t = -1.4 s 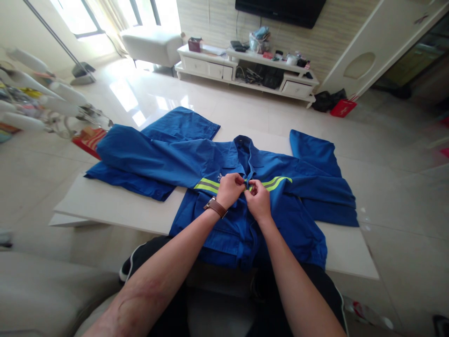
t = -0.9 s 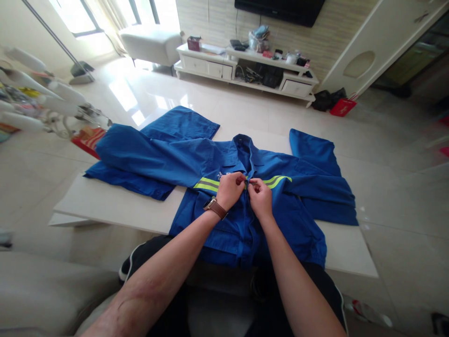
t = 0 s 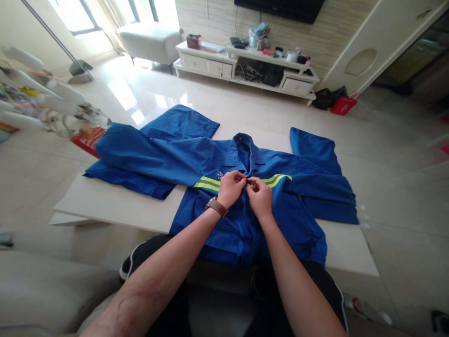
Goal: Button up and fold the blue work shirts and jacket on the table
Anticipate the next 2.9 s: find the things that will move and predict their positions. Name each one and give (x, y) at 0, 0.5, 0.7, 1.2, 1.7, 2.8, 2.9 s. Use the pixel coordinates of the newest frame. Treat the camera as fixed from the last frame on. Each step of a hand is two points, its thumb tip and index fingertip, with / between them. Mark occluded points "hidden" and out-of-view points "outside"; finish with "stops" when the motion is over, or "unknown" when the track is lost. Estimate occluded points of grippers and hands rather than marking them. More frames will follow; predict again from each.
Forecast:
left hand: (245, 179)/(246, 180) (244, 181)/(242, 177) (244, 179)/(238, 175) (244, 180)/(238, 175) (244, 188)/(250, 183) (225, 193)/(228, 194) (225, 192)/(228, 194)
right hand: (248, 185)/(246, 181) (249, 185)/(246, 181) (249, 185)/(246, 178) (246, 187)/(245, 174) (252, 187)/(253, 182) (252, 143)/(257, 143) (256, 136)/(260, 136)

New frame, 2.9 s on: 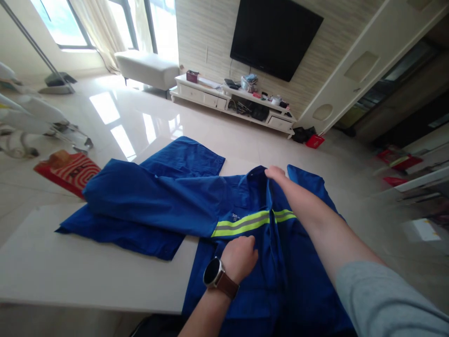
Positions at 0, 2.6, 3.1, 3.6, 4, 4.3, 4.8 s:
blue work jacket with reflective stripes: (268, 243) (269, 243) (272, 266) (266, 263) (256, 254) (258, 253) (255, 246)
left hand: (255, 250)/(255, 250) (259, 262)/(257, 257) (191, 305)/(181, 317) (193, 303)/(190, 309) (198, 316)/(202, 282) (190, 327)/(199, 280) (147, 236)/(149, 234)
right hand: (265, 175)/(267, 175) (344, 270)/(348, 270) (374, 316)/(365, 311) (347, 325)/(337, 291) (327, 305)/(310, 278) (333, 298)/(322, 285) (307, 277)/(298, 260)

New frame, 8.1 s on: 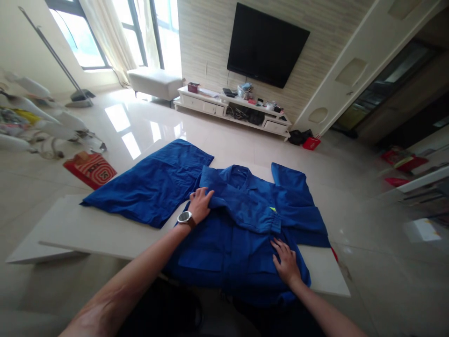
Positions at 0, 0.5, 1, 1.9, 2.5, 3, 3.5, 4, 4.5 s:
blue work jacket with reflective stripes: (235, 229) (233, 229) (238, 230) (241, 232) (240, 233) (242, 236) (227, 232) (218, 234) (219, 233)
left hand: (208, 206)/(216, 195) (188, 198)/(192, 188) (185, 202)/(187, 193) (181, 204)/(192, 200) (178, 204)/(186, 200) (181, 206)/(187, 201) (182, 205)/(185, 202) stops
right hand: (274, 255)/(270, 242) (274, 255)/(270, 243) (229, 194)/(230, 191) (207, 171)/(210, 174) (242, 196)/(246, 194) (272, 216)/(277, 220) (333, 240)/(332, 242) (325, 232)/(321, 237) (338, 226)/(338, 223)

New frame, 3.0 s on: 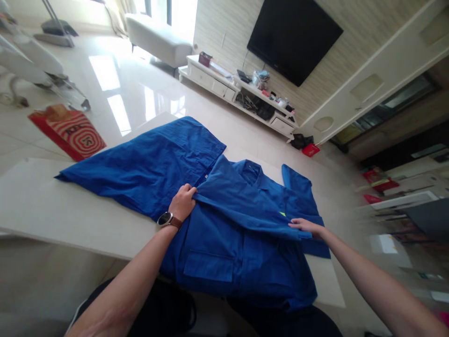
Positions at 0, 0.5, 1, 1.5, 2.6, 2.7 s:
right hand: (287, 224)/(291, 227) (337, 253)/(336, 255) (326, 242)/(322, 247) (341, 240)/(342, 237) (285, 227)/(279, 217) (285, 228)/(279, 217)

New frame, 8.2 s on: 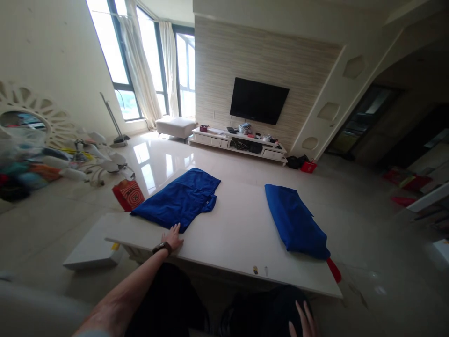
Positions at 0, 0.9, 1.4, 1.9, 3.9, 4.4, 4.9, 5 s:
dark blue long-sleeved work shirt: (180, 199) (212, 237) (224, 248) (218, 251) (227, 31) (224, 156) (215, 238) (214, 235)
left hand: (181, 240)/(181, 225) (223, 273)/(220, 253) (205, 247)/(207, 236) (187, 222)/(183, 215) (165, 168)/(163, 169) (163, 170)/(164, 169) (164, 231)/(165, 227) (165, 227)/(163, 220)
right hand: (293, 319)/(294, 302) (294, 316)/(297, 302) (277, 286)/(277, 276) (264, 247)/(267, 248) (369, 12)/(357, 14) (283, 189)/(279, 185) unknown

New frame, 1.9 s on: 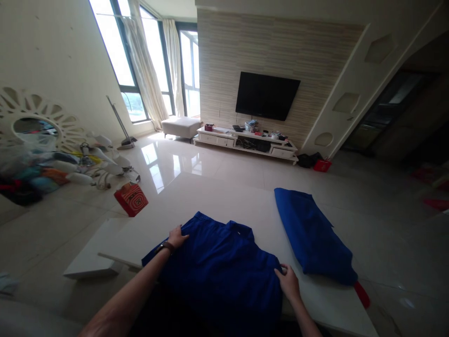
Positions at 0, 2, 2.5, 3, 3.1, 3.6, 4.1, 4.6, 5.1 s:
dark blue long-sleeved work shirt: (221, 271) outside (226, 161) (220, 251) (217, 249) (215, 240) (217, 244) (217, 244) (220, 240)
left hand: (187, 234)/(184, 225) (154, 177)/(154, 178) (151, 182)/(152, 180) (161, 246)/(163, 239) (162, 240)/(162, 232) (201, 215)/(202, 208) stops
right hand: (276, 267)/(280, 266) outside (301, 201)/(295, 196) unknown

